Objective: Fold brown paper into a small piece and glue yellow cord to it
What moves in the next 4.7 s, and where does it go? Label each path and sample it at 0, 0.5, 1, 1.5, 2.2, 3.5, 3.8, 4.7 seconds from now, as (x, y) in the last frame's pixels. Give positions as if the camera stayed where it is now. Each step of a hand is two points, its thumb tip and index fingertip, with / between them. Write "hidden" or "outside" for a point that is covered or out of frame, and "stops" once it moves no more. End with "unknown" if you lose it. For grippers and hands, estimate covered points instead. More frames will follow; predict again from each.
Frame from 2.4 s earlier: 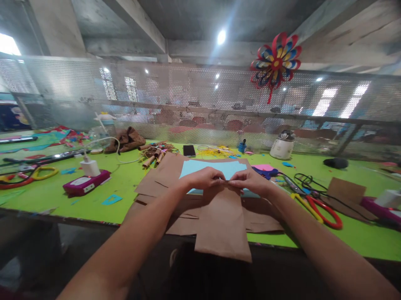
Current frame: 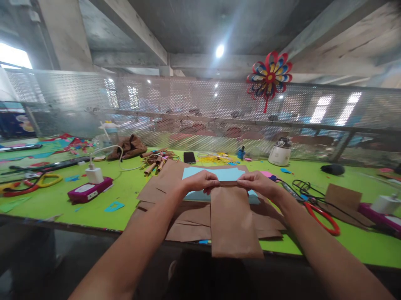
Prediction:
folded brown paper strip: (233, 219) (237, 232) (214, 221) (227, 222) stops
left hand: (194, 185)/(188, 190) (203, 191)/(197, 197) (195, 173)/(196, 184) (191, 190)/(193, 190) (194, 195)/(193, 194) (183, 193)/(185, 194) (179, 192)/(184, 194) (195, 186)/(187, 193)
right hand: (212, 184)/(212, 189) (215, 194)/(206, 187) (204, 190)/(203, 192) (202, 193)/(200, 194) (201, 195)/(202, 196) (210, 197)/(208, 198) (211, 198)/(209, 199) (207, 190)/(204, 192)

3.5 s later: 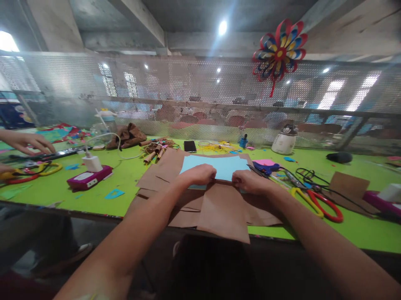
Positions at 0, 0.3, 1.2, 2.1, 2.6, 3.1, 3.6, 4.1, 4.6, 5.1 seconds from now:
left hand: (183, 181)/(185, 182) (179, 180)/(184, 182) (195, 174)/(187, 181) (195, 179)/(194, 180) (193, 178)/(194, 180) (195, 181)/(195, 182) (196, 184)/(196, 186) (191, 183)/(188, 186) stops
right hand: (211, 185)/(208, 186) (211, 186)/(209, 187) (207, 178)/(204, 180) (201, 176)/(205, 183) (203, 178)/(206, 182) (199, 181)/(202, 188) (200, 183)/(199, 187) (202, 182)/(209, 189) stops

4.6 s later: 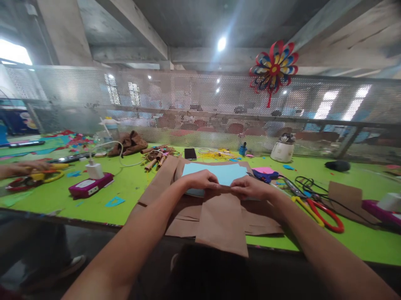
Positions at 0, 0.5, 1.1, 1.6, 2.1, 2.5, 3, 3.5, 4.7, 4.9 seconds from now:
folded brown paper strip: (222, 221) (222, 219) (222, 216) (242, 223) (228, 219) (220, 217) (222, 214) (223, 211) (220, 215) (221, 216)
left hand: (193, 189)/(191, 191) (192, 188)/(189, 191) (190, 185)/(184, 188) (195, 182)/(193, 187) (195, 174)/(198, 180) (194, 191)/(194, 191) (190, 192)/(191, 190) (184, 191)/(187, 191) (179, 191)/(183, 191) (180, 191)/(183, 191)
right hand: (205, 190)/(210, 197) (205, 190)/(210, 197) (206, 184)/(208, 192) (209, 185)/(200, 171) unknown

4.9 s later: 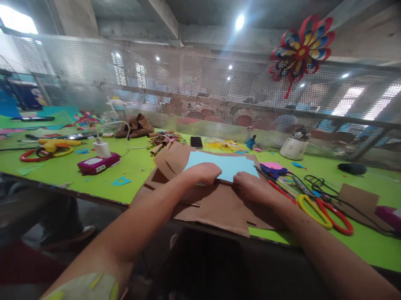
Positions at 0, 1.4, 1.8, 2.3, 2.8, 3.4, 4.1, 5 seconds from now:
folded brown paper strip: (224, 208) (230, 204) (231, 205) (231, 205) (233, 205) (233, 199) (248, 223) (225, 207)
left hand: (184, 180)/(187, 180) (199, 176)/(192, 180) (201, 177)/(202, 178) (200, 176)/(198, 180) (200, 176)/(201, 178) (198, 172)/(191, 177) (211, 175)/(204, 182) (199, 178)/(199, 178)
right hand: (210, 187)/(210, 188) (211, 176)/(205, 170) (210, 174)/(210, 180) (212, 176)/(211, 181) (211, 176)/(209, 180) (214, 171)/(218, 180) (226, 181)/(217, 171) (206, 180)/(206, 182)

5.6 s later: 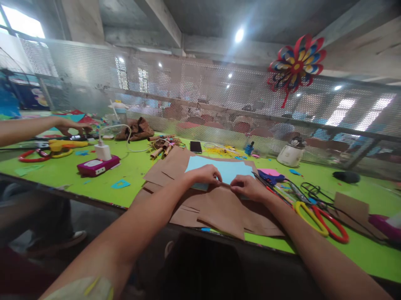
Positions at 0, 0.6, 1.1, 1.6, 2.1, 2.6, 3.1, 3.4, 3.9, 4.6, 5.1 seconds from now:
folded brown paper strip: (223, 212) (226, 208) (225, 203) (225, 209) (225, 211) (230, 209) (227, 208) (229, 210) (229, 209) (230, 210) (233, 212)
left hand: (192, 185)/(194, 184) (198, 188)/(197, 186) (191, 185)/(193, 186) (186, 184)/(189, 185) (191, 188)/(191, 187) (201, 179)/(197, 185) (201, 181)/(197, 185) (203, 183)/(201, 185) stops
right hand: (205, 188)/(205, 190) (203, 188)/(202, 189) (209, 190)/(207, 190) (216, 194)/(211, 194) (209, 192)/(210, 193) unknown

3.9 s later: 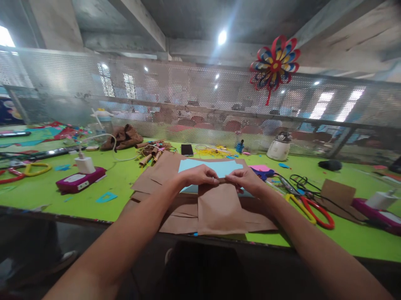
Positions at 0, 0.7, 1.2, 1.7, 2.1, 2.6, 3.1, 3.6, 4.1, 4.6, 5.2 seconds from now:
folded brown paper strip: (221, 208) (222, 209) (225, 210) (224, 214) (225, 212) (223, 211) (220, 207) (218, 204) (222, 207) (219, 204) (222, 198)
left hand: (192, 184)/(191, 186) (194, 184)/(194, 184) (194, 184)/(194, 186) (194, 184)/(192, 189) (193, 184)/(188, 189) (191, 183)/(184, 188) (189, 179)/(182, 184) (188, 174)/(183, 181) (193, 172)/(193, 178) unknown
right hand: (199, 178)/(204, 185) (197, 182)/(201, 190) (201, 182)/(209, 192) (198, 185)/(200, 192) (200, 184)/(205, 191) (202, 183)/(209, 190) (205, 182)/(211, 190) (204, 177)/(211, 185) (209, 180)/(200, 166) (203, 177)/(199, 181) (203, 173)/(207, 180)

